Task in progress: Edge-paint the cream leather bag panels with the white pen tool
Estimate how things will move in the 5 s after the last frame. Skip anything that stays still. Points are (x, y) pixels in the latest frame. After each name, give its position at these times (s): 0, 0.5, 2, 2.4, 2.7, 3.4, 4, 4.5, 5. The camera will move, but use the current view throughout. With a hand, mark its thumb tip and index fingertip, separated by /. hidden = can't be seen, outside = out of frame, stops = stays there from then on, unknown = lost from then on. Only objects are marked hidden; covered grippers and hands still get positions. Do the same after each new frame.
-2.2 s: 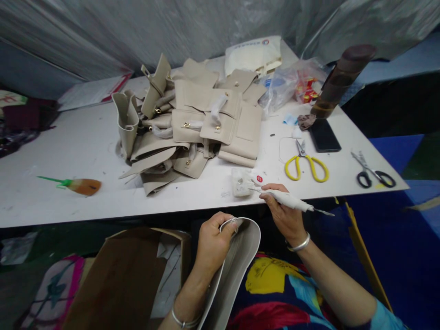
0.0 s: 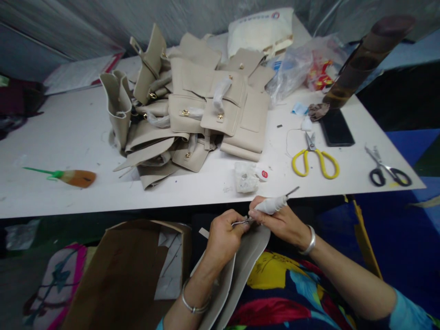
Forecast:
white pen tool: (272, 204) (292, 195) (263, 194) (256, 195) (280, 224) (265, 240) (263, 253) (349, 298) outside
cream leather bag panel: (237, 270) (232, 265) (231, 271) (231, 272) (231, 276) (228, 287) (221, 306) outside outside
left hand: (246, 224)/(247, 229) (239, 219)/(239, 222) (240, 222)/(242, 223) (239, 223)/(240, 225) (241, 226)/(241, 227) (240, 228)/(242, 230) (243, 238)/(241, 225) (224, 232)/(251, 230) (242, 237)/(302, 248)
right hand: (249, 212)/(253, 220) (266, 188)/(264, 187) (243, 205)/(247, 211) (238, 208)/(242, 213) (254, 227)/(253, 229) (245, 232)/(244, 224) (243, 242)/(246, 238) unknown

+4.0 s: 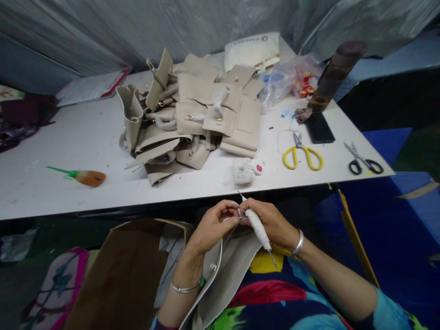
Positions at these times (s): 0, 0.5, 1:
white pen tool: (258, 228) (324, 250) outside
cream leather bag panel: (223, 273) (297, 278) (434, 287)
left hand: (241, 217)/(239, 208) (225, 204)/(247, 207) (239, 203)/(286, 213)

